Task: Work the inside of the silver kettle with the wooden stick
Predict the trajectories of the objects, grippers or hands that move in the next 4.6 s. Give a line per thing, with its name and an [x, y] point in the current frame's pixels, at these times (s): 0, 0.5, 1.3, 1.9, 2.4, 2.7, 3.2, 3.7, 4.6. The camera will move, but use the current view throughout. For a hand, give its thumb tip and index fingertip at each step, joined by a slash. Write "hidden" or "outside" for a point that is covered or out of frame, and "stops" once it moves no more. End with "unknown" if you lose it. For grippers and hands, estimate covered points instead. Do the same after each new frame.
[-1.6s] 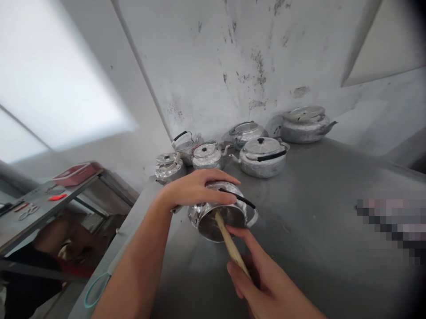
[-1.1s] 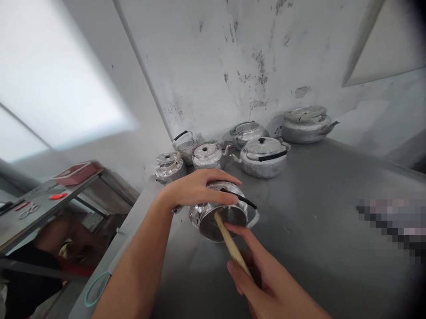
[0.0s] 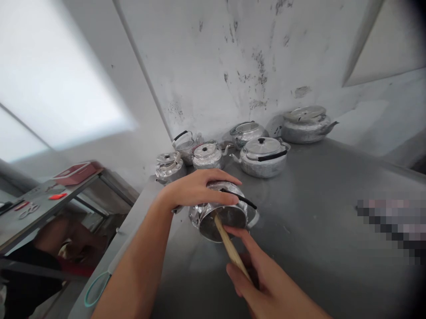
wooden stick: [234, 256] [235, 258] [241, 251] [240, 254] [237, 258] [237, 257] [238, 257] [239, 254] [240, 254]
right hand: [225, 255]/[220, 227] [225, 257]/[221, 225] [233, 247]/[229, 219] [232, 251]/[228, 225] [230, 256]/[225, 229] [230, 257]/[225, 230] [231, 253]/[228, 227] stops

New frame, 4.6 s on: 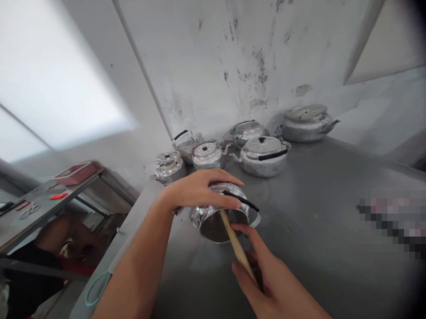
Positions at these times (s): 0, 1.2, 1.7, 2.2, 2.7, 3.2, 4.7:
open silver kettle: [222, 213] [221, 211] [221, 211] [221, 211] [221, 211] [221, 211] [218, 199]
wooden stick: [240, 253] [239, 253] [235, 259] [234, 259] [237, 253] [238, 253] [247, 228]
left hand: [243, 205]/[248, 186] [238, 199]/[244, 185] [238, 200]/[244, 185] [237, 201]/[244, 185] [237, 201]/[244, 185] [237, 200]/[243, 185] [243, 193]/[242, 177]
right hand: [233, 256]/[229, 225] [234, 256]/[228, 223] [229, 266]/[222, 230] [226, 259]/[222, 225] [228, 251]/[224, 223] [228, 255]/[224, 225] [247, 231]/[235, 215]

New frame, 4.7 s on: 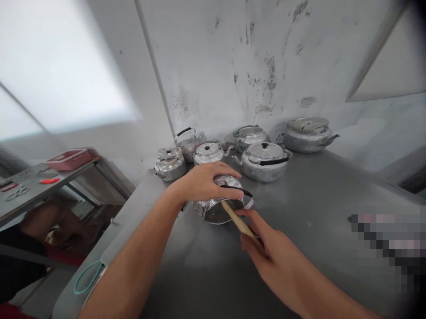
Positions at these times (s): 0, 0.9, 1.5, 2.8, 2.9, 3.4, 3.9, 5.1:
right hand: [245, 232]/[233, 215] [233, 238]/[229, 216] [245, 237]/[235, 225] [244, 233]/[236, 224] [243, 234]/[235, 225] [243, 232]/[233, 217] [244, 231]/[233, 219] [244, 236]/[232, 220]

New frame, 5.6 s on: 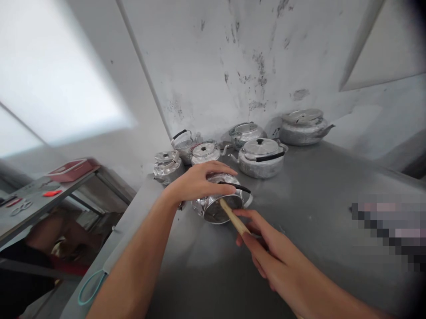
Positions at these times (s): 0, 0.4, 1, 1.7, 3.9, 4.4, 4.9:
wooden stick: [242, 229] [244, 233] [248, 253] [249, 254] [261, 279] [248, 263] [254, 251]
left hand: [237, 190]/[241, 177] [238, 191]/[241, 177] [238, 201]/[244, 182] [239, 200]/[244, 183] [241, 191]/[243, 181] stops
right hand: [241, 231]/[231, 218] [240, 235]/[232, 224] [235, 248]/[228, 245] [234, 243]/[233, 264] unknown

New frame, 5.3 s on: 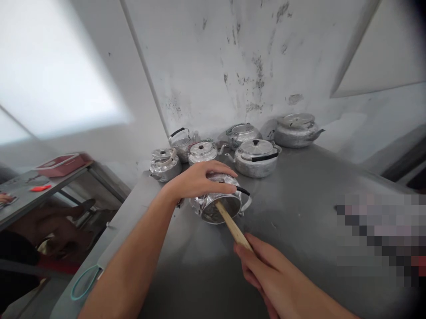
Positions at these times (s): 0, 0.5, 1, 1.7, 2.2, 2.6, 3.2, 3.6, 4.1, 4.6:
wooden stick: [244, 245] [242, 246] [243, 246] [243, 245] [243, 244] [242, 246] [249, 253] stops
right hand: [237, 243]/[237, 267] [234, 244]/[242, 275] [234, 248]/[240, 274] [234, 248]/[238, 271] [234, 251]/[241, 279] [233, 247]/[242, 275] [231, 235]/[234, 256] [235, 236]/[235, 260] [235, 236]/[229, 252] [233, 232]/[229, 250]

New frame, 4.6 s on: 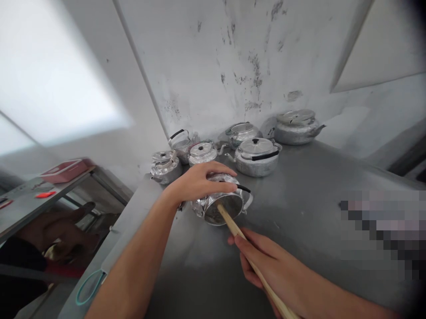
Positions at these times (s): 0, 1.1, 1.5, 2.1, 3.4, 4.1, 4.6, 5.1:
right hand: [235, 233]/[231, 252] [236, 233]/[241, 257] [235, 233]/[245, 263] [239, 237]/[246, 266] [236, 237]/[249, 270] [235, 235]/[247, 268] stops

